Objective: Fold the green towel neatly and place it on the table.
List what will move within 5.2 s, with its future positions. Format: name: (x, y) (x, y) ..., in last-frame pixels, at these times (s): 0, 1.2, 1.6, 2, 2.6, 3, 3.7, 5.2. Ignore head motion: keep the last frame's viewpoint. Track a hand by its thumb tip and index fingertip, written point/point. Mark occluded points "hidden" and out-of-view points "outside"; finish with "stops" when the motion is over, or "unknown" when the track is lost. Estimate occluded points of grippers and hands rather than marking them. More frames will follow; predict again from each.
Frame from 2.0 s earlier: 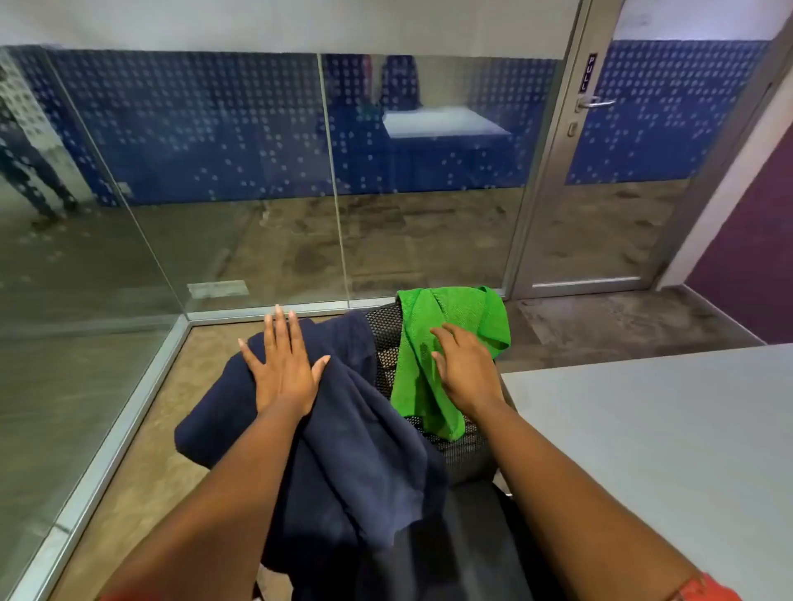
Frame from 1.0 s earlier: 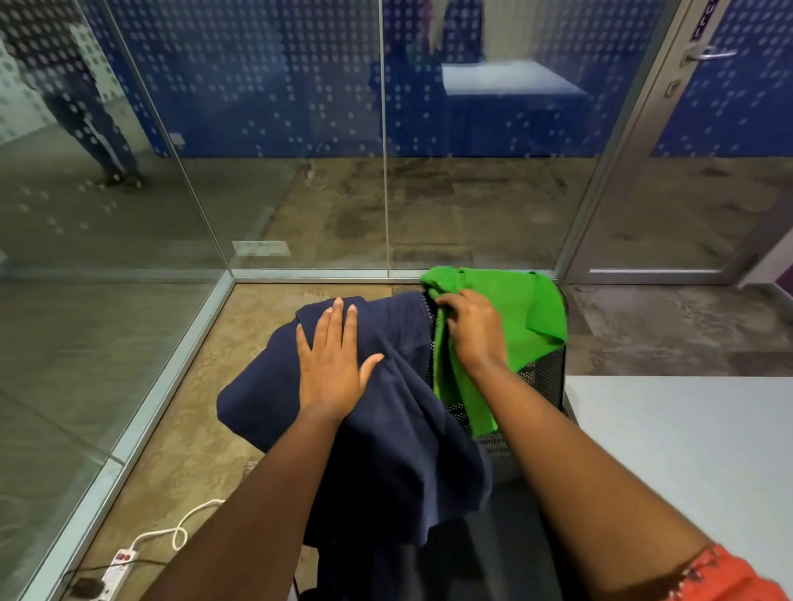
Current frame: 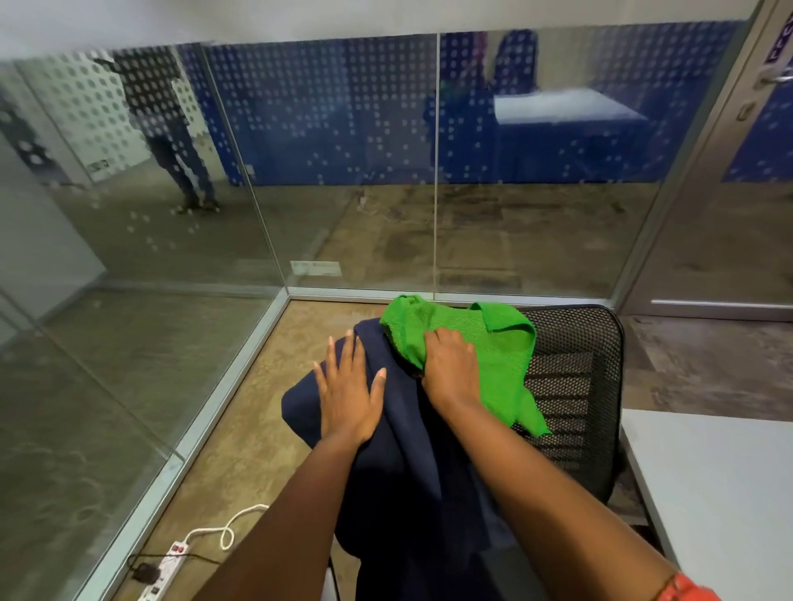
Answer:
green towel: (481, 349) (574, 312) outside outside hidden hidden hidden hidden
navy blue hoodie: (403, 459) (520, 436) (613, 453) (703, 411) hidden hidden hidden hidden
left hand: (381, 367)/(355, 333) (551, 353)/(486, 261) (669, 384)/(649, 250) outside unknown
right hand: (429, 358)/(428, 342) (553, 335)/(549, 305) (776, 290)/(760, 248) outside unknown

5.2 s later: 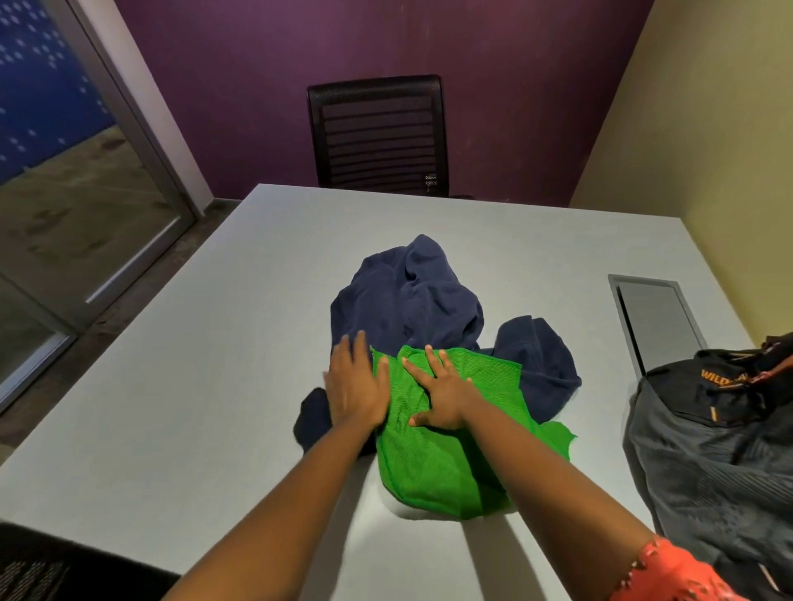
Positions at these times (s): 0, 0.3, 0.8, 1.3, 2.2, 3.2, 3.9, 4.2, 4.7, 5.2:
green towel: (452, 440) (458, 438) (450, 434) (389, 425) (252, 403) (238, 394) (348, 319) (424, 302) (465, 322) (504, 203)
navy blue hoodie: (409, 316) (404, 304) (410, 309) (358, 304) (243, 297) (221, 293) stops
left hand: (381, 356)/(359, 332) (456, 388)/(435, 323) (442, 407)/(424, 328) (378, 397)/(360, 322) (240, 380)/(228, 313) (256, 323)/(251, 316) (297, 283)/(289, 276) (349, 276)/(346, 263) (371, 276)/(372, 274) (377, 112)/(389, 92)
right hand: (411, 421)/(404, 359) (448, 370)/(470, 326) (432, 389)/(470, 334) (369, 381)/(408, 327) (251, 377)/(281, 316) (262, 304)/(261, 302) (458, 161)/(452, 157) (563, 189)/(560, 186) (591, 272)/(580, 270) (684, 147)/(680, 128)

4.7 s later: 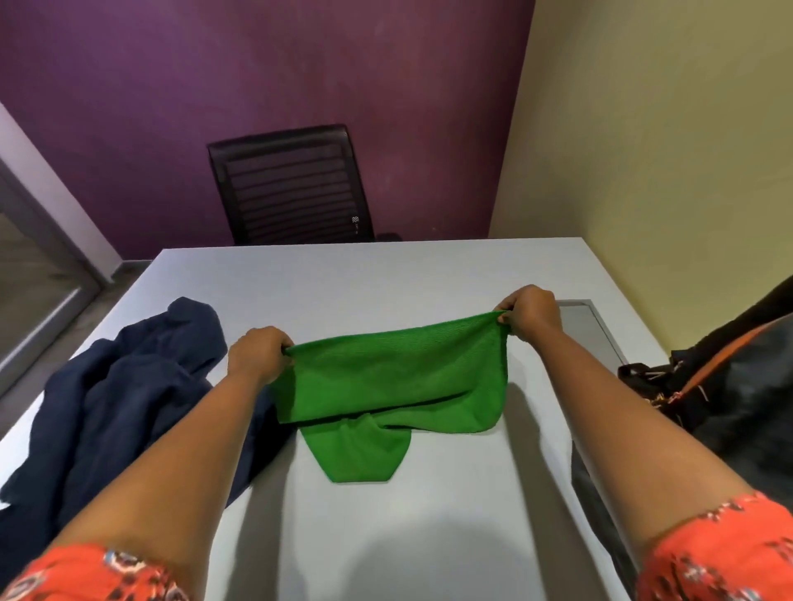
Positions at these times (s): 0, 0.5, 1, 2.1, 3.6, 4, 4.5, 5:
green towel: (396, 384) (411, 263) (409, 341) (411, 451) (406, 414) (416, 421) (421, 437) (418, 467)
left hand: (287, 350)/(290, 347) (261, 185)/(272, 163) (264, 356)/(285, 344) (294, 464)/(286, 460) (320, 382)/(305, 365) (418, 446)/(398, 407) (416, 498)/(397, 420) (370, 446)/(355, 407)
right hand: (509, 314)/(500, 312) (565, 195)/(559, 178) (547, 341)/(538, 328) (550, 451)/(541, 447) (498, 349)/(498, 345) (433, 418)/(443, 384) (481, 481)/(475, 405) (511, 422)/(508, 403)

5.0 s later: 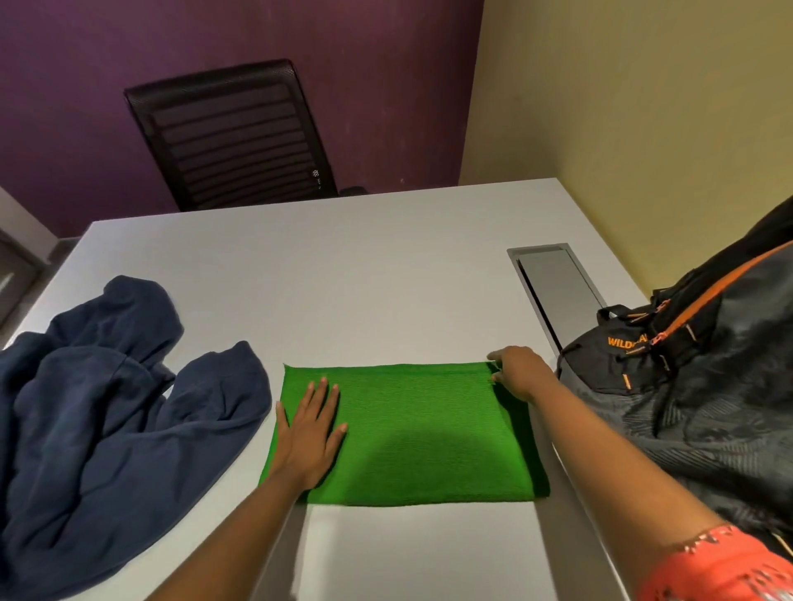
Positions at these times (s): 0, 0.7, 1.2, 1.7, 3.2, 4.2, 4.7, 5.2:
green towel: (403, 431) (405, 428) (404, 424) (410, 419) (380, 441) (337, 429) (333, 442) (335, 442)
left hand: (350, 418)/(331, 377) (314, 394)/(303, 362) (294, 364)/(290, 361) (324, 370)/(311, 350) (353, 481)/(326, 432) (277, 435)/(287, 456) (279, 461)/(271, 463) (295, 466)/(288, 434)
right hand: (494, 375)/(491, 357) (486, 355)/(484, 353) (503, 365)/(525, 371) (509, 360)/(523, 345) (457, 407)/(475, 406) (287, 469)/(296, 447) (358, 459)/(356, 430) (377, 446)/(388, 399)

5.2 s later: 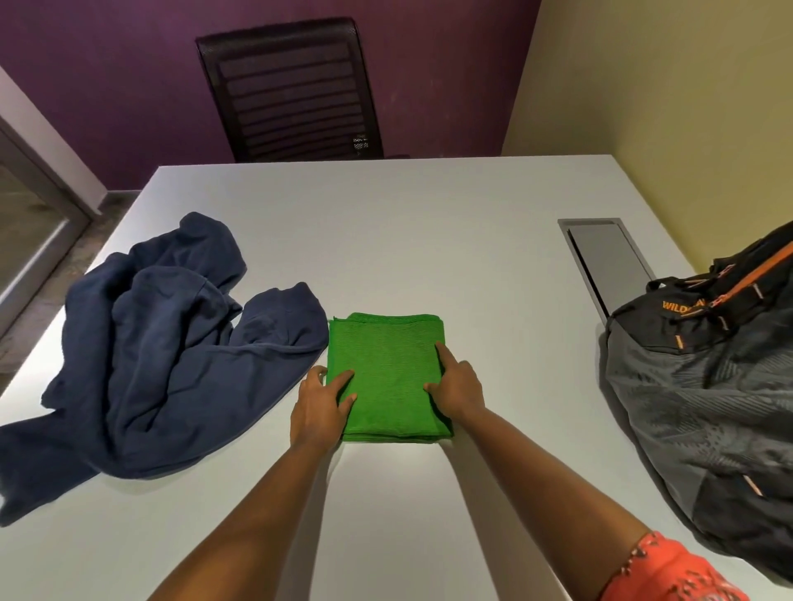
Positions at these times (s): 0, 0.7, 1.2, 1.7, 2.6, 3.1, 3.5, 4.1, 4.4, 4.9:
green towel: (389, 377) (421, 378) (437, 390) (454, 369) (447, 368) (451, 370) (457, 358) (523, 277) (518, 266) (537, 250)
left hand: (352, 393)/(345, 366) (393, 443)/(406, 410) (407, 464)/(404, 419) (387, 377)/(395, 369) (388, 371)/(377, 369) (448, 393)/(418, 350) (453, 382)/(422, 339) (506, 314)/(502, 297) (516, 306)/(502, 282) (518, 302)/(524, 277)
right hand: (429, 383)/(440, 344) (477, 446)/(466, 420) (488, 435)/(487, 429) (501, 350)/(496, 348) (483, 358)/(496, 362) (458, 390)/(445, 363) (471, 393)/(440, 358) (503, 318)/(515, 290) (525, 321)/(513, 284) (520, 311)/(522, 271)

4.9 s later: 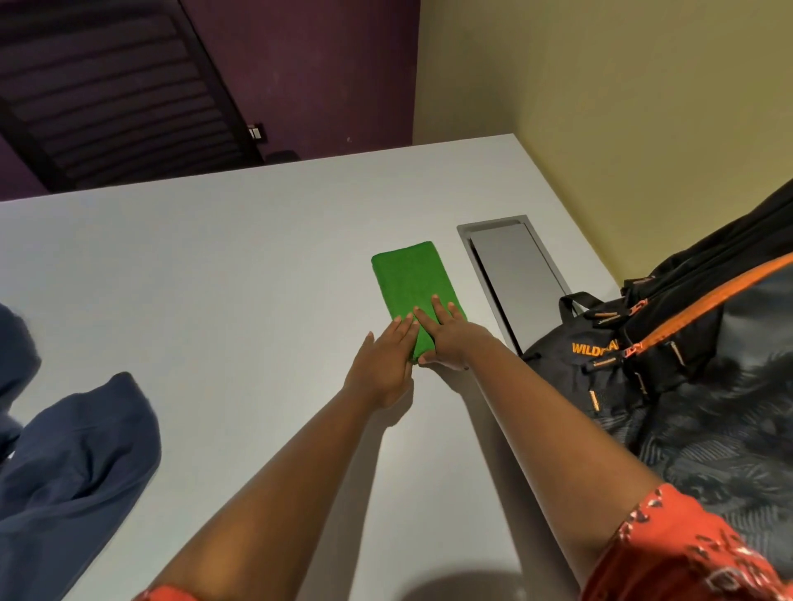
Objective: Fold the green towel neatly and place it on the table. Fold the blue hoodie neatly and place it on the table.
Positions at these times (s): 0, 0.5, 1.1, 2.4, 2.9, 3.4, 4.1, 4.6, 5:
green towel: (416, 291) (446, 268) (453, 275) (452, 287) stops
navy blue hoodie: (50, 477) (50, 477) (50, 477) (50, 477) outside (74, 492) outside outside (10, 577)
left hand: (408, 353)/(415, 316) (431, 348)/(439, 313) (378, 371)/(389, 325) outside outside outside/(94, 580) outside outside outside
right hand: (417, 358)/(417, 302) (439, 324)/(443, 278) (460, 327)/(461, 282) outside (75, 451)/(79, 474) (290, 417)/(302, 396) outside outside/(58, 472) (176, 544)/(202, 500)

